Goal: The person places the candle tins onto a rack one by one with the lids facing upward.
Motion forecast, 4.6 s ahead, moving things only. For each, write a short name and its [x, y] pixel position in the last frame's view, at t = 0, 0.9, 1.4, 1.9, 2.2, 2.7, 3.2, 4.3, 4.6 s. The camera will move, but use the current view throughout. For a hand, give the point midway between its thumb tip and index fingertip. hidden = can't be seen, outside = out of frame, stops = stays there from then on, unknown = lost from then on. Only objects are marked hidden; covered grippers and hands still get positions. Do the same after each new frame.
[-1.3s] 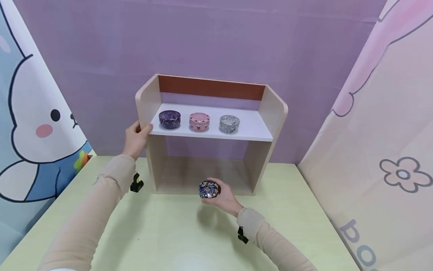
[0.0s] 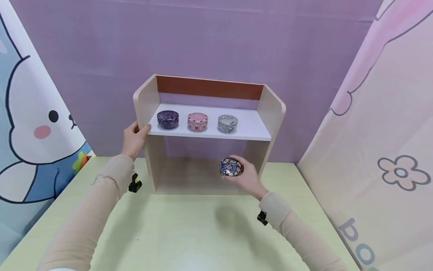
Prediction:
dark multicolored patterned candle tin: [231, 167] [251, 143] [258, 129] [258, 123] [256, 123] stops
right hand: [224, 167] [244, 141] [252, 126] [253, 120] stops

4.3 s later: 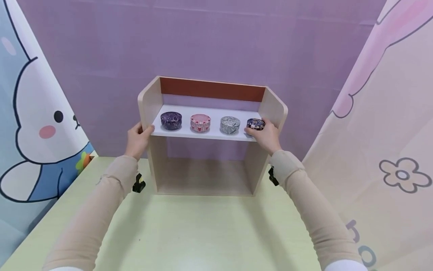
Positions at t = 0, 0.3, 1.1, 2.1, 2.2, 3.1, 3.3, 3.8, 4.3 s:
left hand: [149, 122] [150, 123] [149, 122] [138, 123] [133, 125] [128, 120] [129, 121] [132, 123] [132, 125]
right hand: [253, 122] [254, 122] [254, 121] [267, 122] [270, 126] [295, 126] [287, 128] [284, 130] [281, 134]

